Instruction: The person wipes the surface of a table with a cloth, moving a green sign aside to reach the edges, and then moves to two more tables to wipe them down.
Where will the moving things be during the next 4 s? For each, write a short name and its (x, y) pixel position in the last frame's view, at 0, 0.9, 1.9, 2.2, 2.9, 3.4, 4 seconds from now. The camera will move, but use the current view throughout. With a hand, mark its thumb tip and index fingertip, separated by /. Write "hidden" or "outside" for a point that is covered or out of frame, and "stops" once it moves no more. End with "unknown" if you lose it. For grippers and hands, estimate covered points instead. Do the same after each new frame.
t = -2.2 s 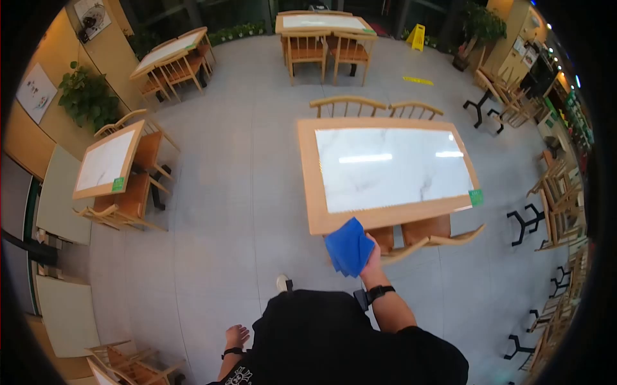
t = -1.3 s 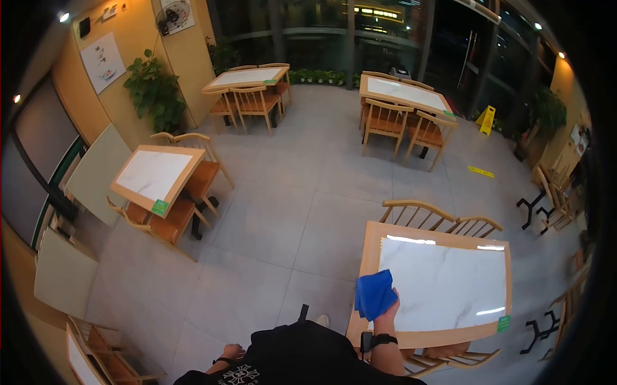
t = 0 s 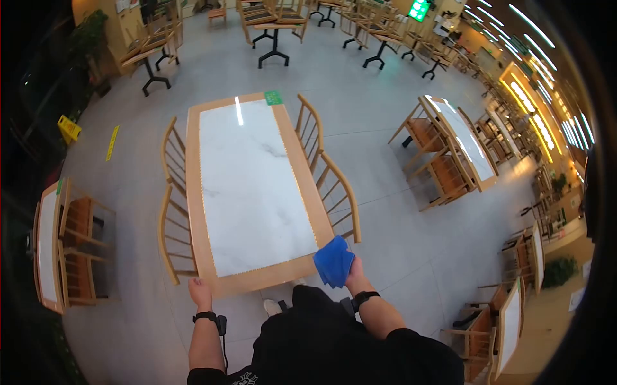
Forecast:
blue cleaning cloth: (334, 262) (310, 224) (315, 240) (298, 189) (287, 145) (304, 197) (314, 227)
left hand: (199, 279)/(194, 278) (199, 264)/(194, 270) (194, 258)/(198, 267) stops
right hand: (346, 249)/(334, 247) (304, 232)/(304, 217) (308, 248)/(310, 232) (294, 193)/(295, 180) (283, 149)/(285, 139) (300, 203)/(301, 189) (309, 234)/(312, 219)

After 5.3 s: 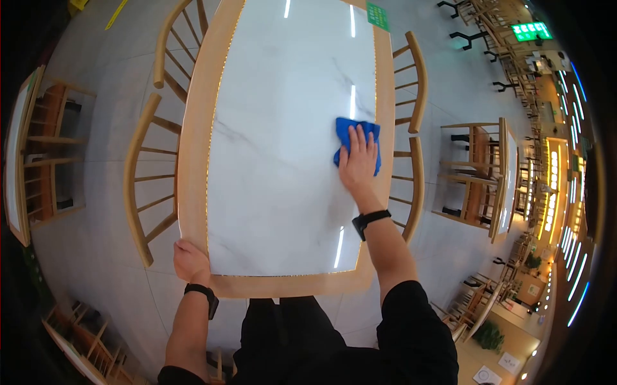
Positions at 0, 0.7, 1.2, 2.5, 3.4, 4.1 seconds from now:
blue cleaning cloth: (357, 143) (336, 271) (341, 212) (307, 240) (281, 147) (285, 73)
right hand: (345, 148)/(353, 128) (322, 282)/(329, 264) (330, 221)/(336, 198) (296, 256)/(296, 232) (275, 163)/(264, 137) (273, 76)/(273, 58)

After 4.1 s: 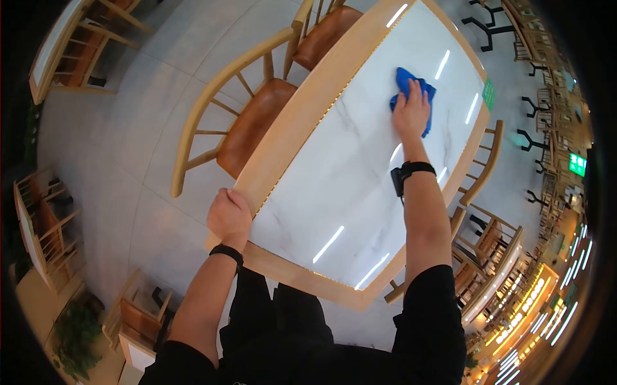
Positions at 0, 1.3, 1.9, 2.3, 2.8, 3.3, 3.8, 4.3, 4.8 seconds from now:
blue cleaning cloth: (413, 99) (339, 117) (380, 46) (333, 86) (241, 211) (268, 265) (364, 294) (297, 191) (356, 72)
left hand: (231, 190)/(231, 198) (231, 189)/(232, 198) (232, 191)/(232, 198) (232, 190)/(232, 197) (188, 194)/(200, 186) (188, 210)/(198, 210) (230, 182)/(231, 188) (228, 183)/(231, 195) (228, 184)/(232, 197)
right hand: (401, 94)/(410, 79) (333, 136)/(327, 110) (364, 40)/(372, 26) (315, 90)/(319, 68) (227, 225)/(220, 203) (255, 276)/(250, 262) (351, 291)/(369, 285) (281, 206)/(276, 179) (338, 65)/(348, 48)

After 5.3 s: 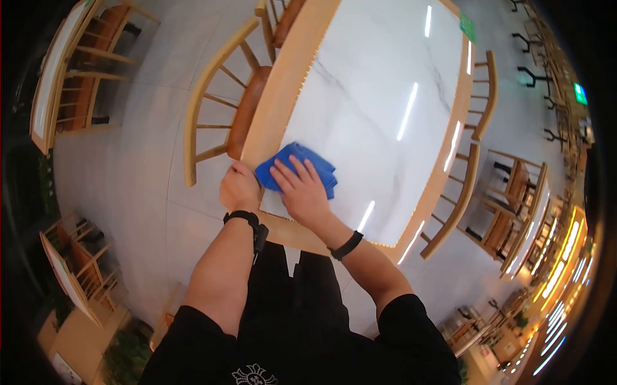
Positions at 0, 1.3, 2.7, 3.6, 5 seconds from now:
blue cleaning cloth: (297, 170) (310, 135) (264, 206) (292, 65) (286, 140)
left hand: (235, 161)/(241, 172) (323, 135)/(313, 106) (266, 195)/(241, 180) (293, 47)/(277, 39) (298, 137)/(289, 111)
right hand: (281, 193)/(273, 169) (412, 199)/(433, 194) (419, 202)/(439, 197) (414, 201)/(434, 196) (415, 201)/(435, 195)

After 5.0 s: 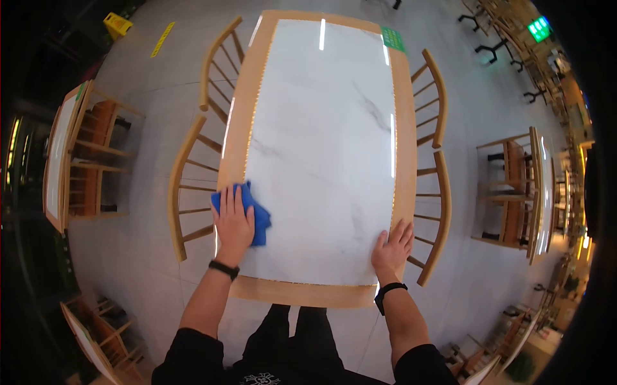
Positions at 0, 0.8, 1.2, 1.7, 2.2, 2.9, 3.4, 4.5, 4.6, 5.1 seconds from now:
blue cleaning cloth: (240, 212) (271, 103) (283, 152) (256, 280) (265, 182) (345, 96) (335, 185) (340, 178) (350, 151) (382, 108)
left hand: (249, 207)/(237, 188) (287, 93)/(278, 79) (301, 153)/(295, 134) (274, 290)/(263, 271) (282, 178)/(272, 159) (366, 94)/(359, 79) (355, 195)/(357, 174) (362, 179)/(362, 159) (372, 149)/(369, 131) (403, 111)/(401, 97)

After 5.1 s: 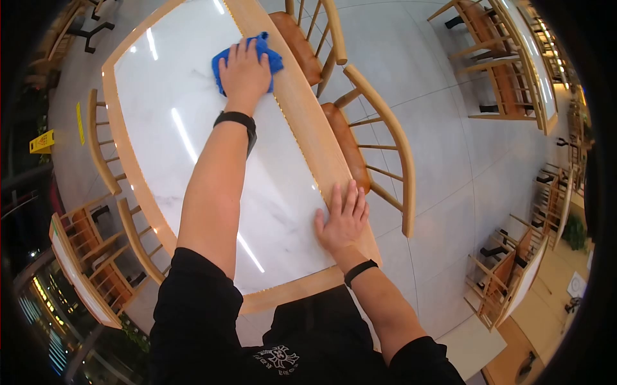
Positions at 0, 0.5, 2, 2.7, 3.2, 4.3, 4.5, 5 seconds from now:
blue cleaning cloth: (247, 64) (273, 205) (250, 153) (260, 218) (260, 218) (260, 218) (260, 218) (259, 196)
left hand: (264, 55)/(252, 39) (291, 216)/(284, 194) (264, 148)/(249, 130) (153, 231)/(149, 235) (152, 226)/(164, 234) stops
right hand: (321, 210)/(337, 185) (324, 206)/(336, 184) (325, 206)/(337, 183) (325, 206)/(335, 183) (326, 207)/(337, 183) (327, 215)/(340, 187) (326, 211)/(341, 186) (237, 211)/(235, 187)

